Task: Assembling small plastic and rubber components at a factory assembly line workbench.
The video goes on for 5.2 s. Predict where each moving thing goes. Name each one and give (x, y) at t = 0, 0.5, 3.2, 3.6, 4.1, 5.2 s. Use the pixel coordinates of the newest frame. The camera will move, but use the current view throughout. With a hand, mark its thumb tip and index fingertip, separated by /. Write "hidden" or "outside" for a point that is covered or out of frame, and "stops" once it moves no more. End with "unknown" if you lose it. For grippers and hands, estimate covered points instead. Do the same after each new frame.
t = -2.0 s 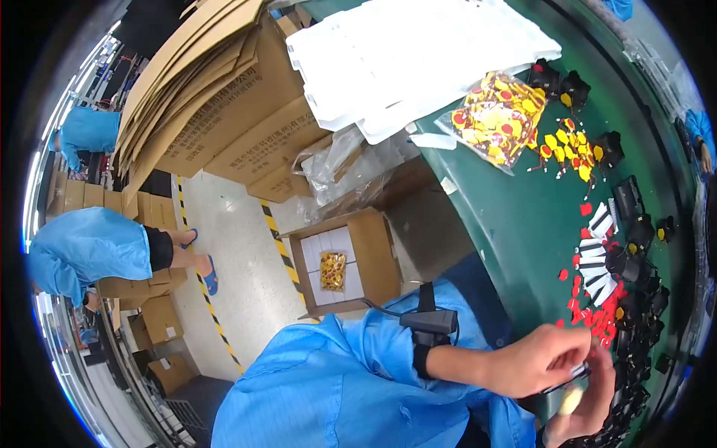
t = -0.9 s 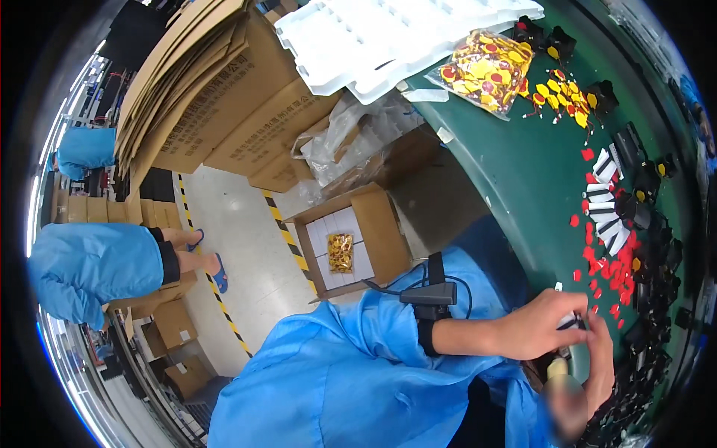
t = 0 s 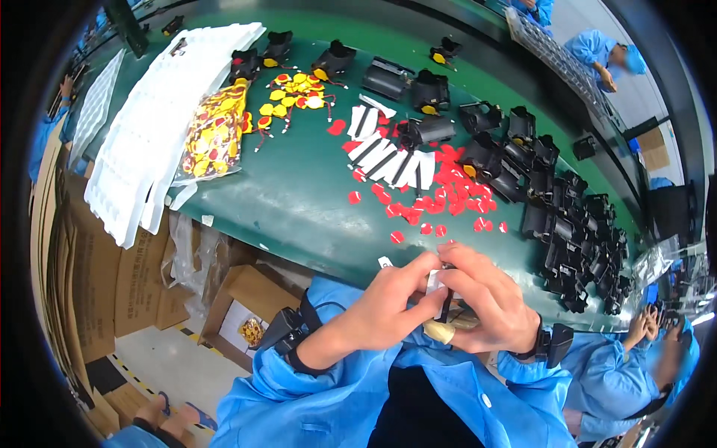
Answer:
small printer mechanism with ribbon cable: (447, 298) (448, 276) (354, 14) stops
white test paper strip with black stripe: (436, 284) (431, 268) hidden hidden hidden hidden
yellow disc with wire: hidden hidden hidden (341, 96) (503, 178) (548, 178)
left hand: (443, 293)/(443, 272) (442, 282)/(436, 269) (301, 112)/(293, 103) (337, 120)/(343, 109) (482, 187)/(497, 166) (442, 230)/(441, 220)
right hand: (438, 314)/(446, 273) (456, 289)/(454, 270) (496, 205)/(505, 183) (491, 207)/(500, 192) (517, 190)/(502, 204) (561, 188)/(548, 193)

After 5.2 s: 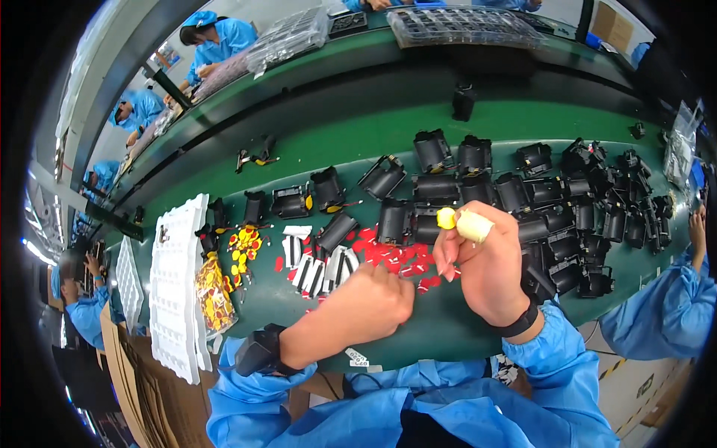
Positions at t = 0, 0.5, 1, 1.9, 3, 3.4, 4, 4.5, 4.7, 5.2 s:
yellow disc with wire: (447, 218) (537, 178) (457, 222) (385, 272) (393, 276) (396, 280) (392, 272) (448, 95) (431, 102) (387, 123)
black plastic housing: (464, 102) (464, 102) (443, 147) (385, 264) (385, 258) (386, 262) (380, 259) (435, 75) (420, 84) (377, 111)
left hand: (395, 304)/(386, 299) (418, 202)/(422, 198) (463, 99)/(459, 102) (406, 288)/(399, 268) (400, 289)/(409, 264) (398, 292)/(397, 279) (392, 265)/(396, 261) (429, 106)/(424, 101) (459, 116)/(454, 109) (188, 169)/(184, 165)
right hand: (470, 217)/(456, 233) (512, 200)/(493, 203) (498, 197)/(485, 194) (419, 276)/(421, 268) (417, 291)/(420, 280) (416, 293)/(419, 284) (406, 277)/(402, 222) (479, 205)/(481, 186) (466, 210)/(463, 198) (466, 243)/(458, 222)

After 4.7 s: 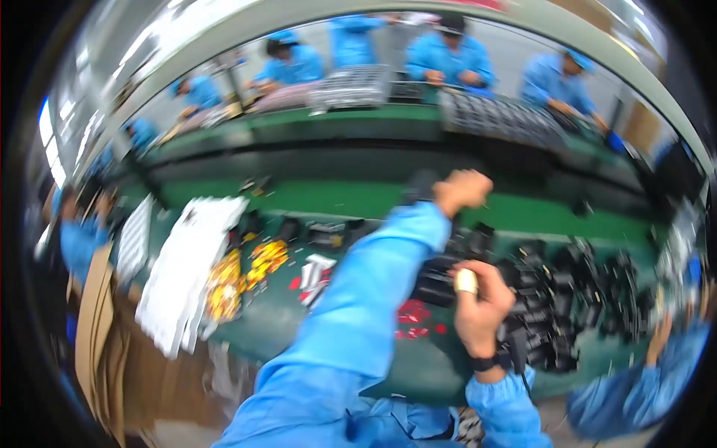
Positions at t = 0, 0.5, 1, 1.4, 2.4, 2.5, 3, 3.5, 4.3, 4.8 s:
yellow disc with wire: (463, 190) (430, 197) stops
black plastic housing: (461, 176) (427, 188) stops
small printer mechanism with ribbon cable: (188, 213) hidden hidden hidden (403, 307) (404, 308) (405, 318) (408, 321) (431, 290) (415, 311)
white test paper strip with black stripe: hidden hidden hidden hidden (398, 301) (399, 303) (398, 319) (401, 323) (381, 304) hidden
left hand: (482, 202)/(480, 196) (243, 168)/(241, 163) (196, 213)/(195, 212) (193, 213)/(190, 211) (400, 304)/(400, 304) (398, 303)/(398, 305) (401, 318)/(411, 314) (401, 323)/(412, 322) (382, 316)/(375, 314) (414, 319)/(410, 311)
right hand: (467, 276)/(467, 267) (461, 300)/(459, 282) (454, 299)/(456, 291) (441, 300)/(443, 291) (396, 331)/(410, 285) (397, 332)/(411, 290) (394, 344)/(411, 309) (393, 350)/(417, 323) (417, 329)/(447, 291) (398, 342)/(421, 296)

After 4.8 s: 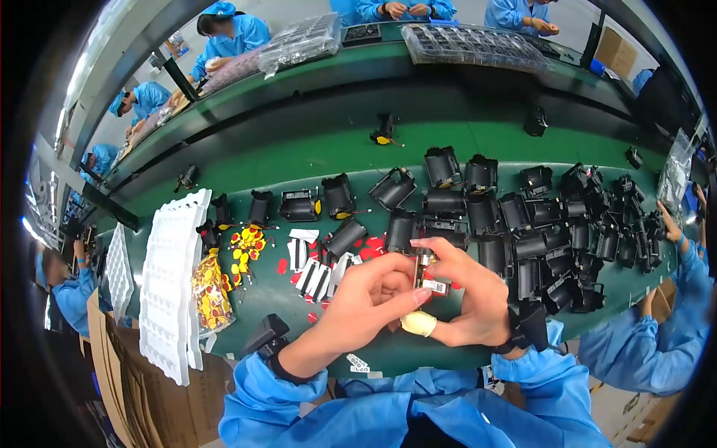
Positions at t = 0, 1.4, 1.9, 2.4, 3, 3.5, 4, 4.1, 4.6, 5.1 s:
small printer mechanism with ribbon cable: (422, 280) (291, 166) stops
bunch of white paper strips: (300, 251) (307, 246) (318, 242) (321, 250) (299, 246) (295, 259) (309, 307) (347, 323) (541, 388) hidden
bunch of white paper strips: (323, 279) (322, 286) (302, 299) (308, 290) hidden hidden (378, 296) (415, 317) (559, 407) hidden
left hand: (423, 291)/(416, 280) (313, 254)/(298, 234) (315, 248)/(305, 235) (317, 257)/(311, 236) (285, 248)/(281, 237) (289, 270)/(282, 257) (319, 310)/(314, 291) (351, 326)/(346, 300) (532, 393)/(538, 385) (451, 391)/(454, 385)
right hand: (410, 319)/(426, 263) (387, 290)/(374, 273) (364, 288)/(344, 277) (361, 286)/(348, 279) (342, 288)/(340, 273) (344, 275)/(339, 264) (400, 254)/(392, 251) (440, 272)/(428, 267) (553, 411)/(558, 404) (519, 388)/(520, 383)

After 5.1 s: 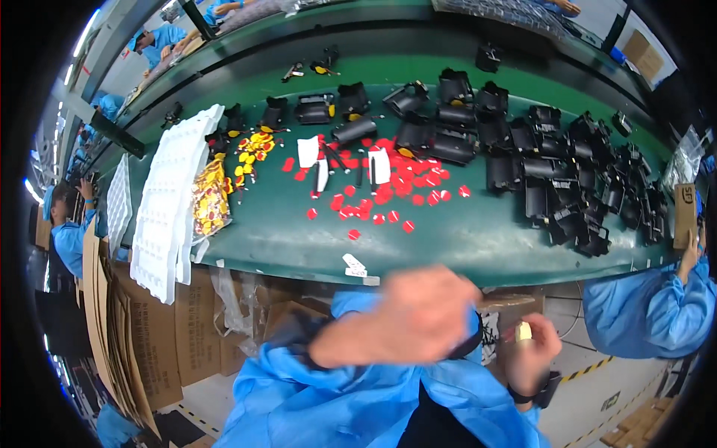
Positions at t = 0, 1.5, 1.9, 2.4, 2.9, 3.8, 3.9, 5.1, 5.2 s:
curled white paper strips: (310, 155) (464, 311) hidden hidden hidden hidden hidden hidden hidden
white paper slip: (380, 166) (380, 166) (380, 166) (377, 160) (363, 157) (492, 351) (500, 366) hidden hidden
black plastic housing: (354, 131) (354, 131) (354, 131) (354, 131) (354, 131) (354, 131) (354, 131) (384, 171) (382, 179)
left hand: (458, 305)/(462, 297) (447, 345)/(451, 332) (511, 359)/(518, 348) (337, 151)/(316, 153) (337, 155)/(319, 150) (513, 357)/(521, 346) (501, 350)/(506, 347) (376, 151)/(380, 143) (354, 124)/(364, 129)
right hand: (521, 329)/(522, 322) (520, 266)/(539, 258) (520, 368)/(525, 368) (387, 165)/(394, 163) (374, 159)/(377, 157) (532, 361)/(540, 355) (505, 383)/(510, 379) (393, 177)/(391, 151) (398, 170)/(392, 163)

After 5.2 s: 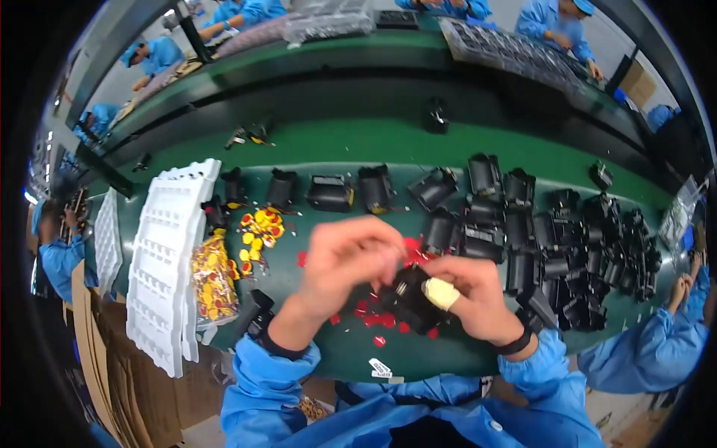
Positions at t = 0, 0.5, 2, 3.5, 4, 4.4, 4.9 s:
black plastic housing: (412, 298) (421, 255) (330, 238) stops
black plastic housing: (436, 115) (436, 115) (436, 115) (429, 274) (435, 271) stops
yellow disc with wire: hidden hidden hidden hidden (251, 252) (322, 296) (442, 288)
left hand: (391, 252)/(398, 252) (414, 266)/(410, 241) (376, 130)/(378, 119) (246, 254)/(240, 248) (251, 263)/(242, 252) (320, 300)/(323, 292) (444, 293)/(448, 297)
right hand: (429, 289)/(422, 278) (441, 255)/(438, 236) (442, 273)/(442, 252) (454, 271)/(450, 256) (469, 276)/(471, 263) (445, 306)/(444, 282) (451, 309)/(452, 298)

